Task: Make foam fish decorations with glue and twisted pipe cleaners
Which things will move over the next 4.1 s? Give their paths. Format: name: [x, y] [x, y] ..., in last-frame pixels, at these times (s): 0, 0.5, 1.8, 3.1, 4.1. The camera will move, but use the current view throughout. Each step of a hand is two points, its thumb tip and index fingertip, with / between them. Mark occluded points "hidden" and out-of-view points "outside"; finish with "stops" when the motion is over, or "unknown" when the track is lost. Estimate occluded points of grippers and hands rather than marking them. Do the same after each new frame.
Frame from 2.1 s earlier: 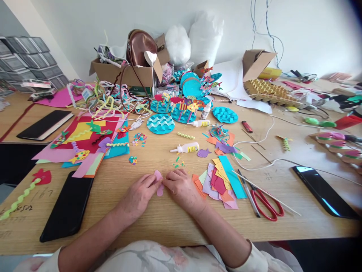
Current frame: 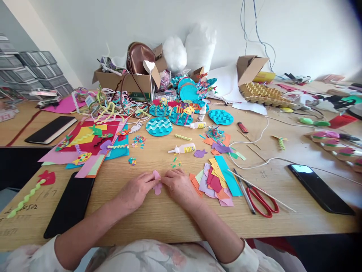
pink foam fish with twisted pipe cleaner: [157, 182] [157, 182] [157, 182] [158, 183] [147, 177]
left hand: [154, 184]/[162, 184] [151, 183]/[163, 182] [149, 173]/[157, 169] [157, 175]/[158, 173] [153, 177]/[150, 167]
right hand: [162, 183]/[159, 183] [162, 183]/[160, 184] [170, 182]/[168, 179] [172, 181]/[170, 182] [164, 178]/[164, 182]

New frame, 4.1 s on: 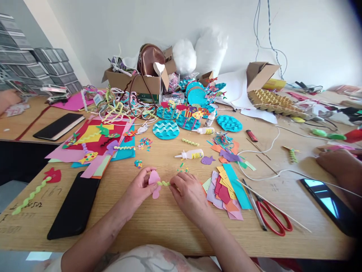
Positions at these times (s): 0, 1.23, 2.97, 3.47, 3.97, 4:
pink foam fish with twisted pipe cleaner: [155, 184] [157, 183] [195, 138] stops
right hand: [171, 185]/[171, 188] [173, 183]/[172, 187] [203, 141]/[205, 141] [208, 140]/[205, 140] [193, 167]/[186, 164] [191, 173]/[185, 170]

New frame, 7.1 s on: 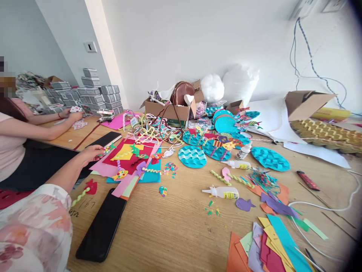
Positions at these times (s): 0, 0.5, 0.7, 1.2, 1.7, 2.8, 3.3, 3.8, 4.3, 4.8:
green foam fish with colorful dots: [105, 152] [140, 153] [174, 181] [201, 217] [201, 216] [199, 213] [200, 216] [201, 215] [205, 219] [205, 222]
left hand: [111, 152]/[105, 151] [140, 155]/[138, 150] [173, 188]/[170, 184] [201, 215]/[201, 210] [200, 209]/[195, 214] [197, 210]/[193, 214] [201, 219]/[205, 224] [201, 219]/[203, 223] [202, 216]/[198, 217] [202, 217]/[200, 223]

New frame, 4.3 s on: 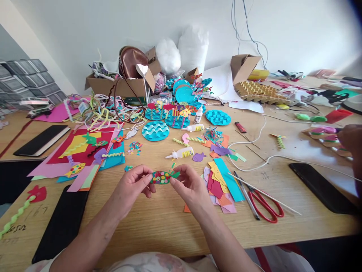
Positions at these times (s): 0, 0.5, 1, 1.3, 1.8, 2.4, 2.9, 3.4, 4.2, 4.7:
green foam fish with colorful dots: [162, 178] [163, 180] [162, 180] [164, 180] [153, 187] [153, 194] stops
glue bottle with yellow label: [182, 153] [182, 153] [182, 153] [182, 153] [182, 153] [182, 153] [183, 152] [184, 174] [165, 180] [161, 180]
left hand: [155, 176]/[154, 178] [157, 177]/[157, 182] [155, 178]/[154, 185] [154, 181]/[156, 181] [146, 179]/[152, 180] [140, 195]/[153, 196] [138, 199]/[156, 197] [140, 202]/[156, 200] [144, 202]/[155, 198] [145, 201]/[155, 198]
right hand: [171, 178]/[174, 173] [169, 179]/[170, 183] [168, 180]/[171, 182] [171, 179]/[175, 181] [164, 197]/[159, 201] [185, 172]/[181, 168] [191, 156]/[186, 148] [187, 176]/[189, 169] [158, 187]/[164, 180] [156, 184]/[164, 184]

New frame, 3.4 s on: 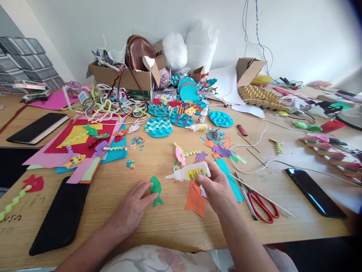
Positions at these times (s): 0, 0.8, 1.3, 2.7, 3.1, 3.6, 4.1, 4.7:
glue bottle with yellow label: [191, 172] [170, 178] [166, 177] stops
left hand: [143, 198]/[158, 196] [147, 197]/[158, 194] stops
right hand: [195, 174]/[195, 167] [164, 183]/[169, 177] [162, 180]/[169, 181] [161, 180]/[168, 179] [160, 179]/[167, 178] [160, 179]/[167, 179] stops

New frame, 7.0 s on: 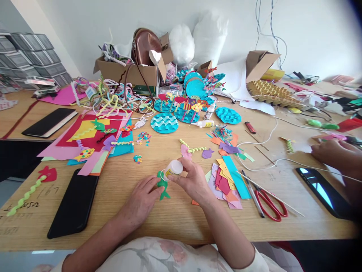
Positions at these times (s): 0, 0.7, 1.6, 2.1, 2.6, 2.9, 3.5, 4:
glue bottle with yellow label: [174, 168] [172, 174] [199, 167] [200, 170] [193, 169] stops
left hand: [156, 191]/[164, 189] [156, 191]/[164, 189] [153, 173]/[161, 169] [157, 174]/[161, 175] stops
right hand: [166, 174]/[174, 175] [166, 177]/[175, 177] [206, 169]/[206, 163] [200, 175]/[203, 169] [195, 172]/[196, 169] [201, 174]/[202, 171] [173, 198]/[170, 195] [175, 196]/[172, 195]

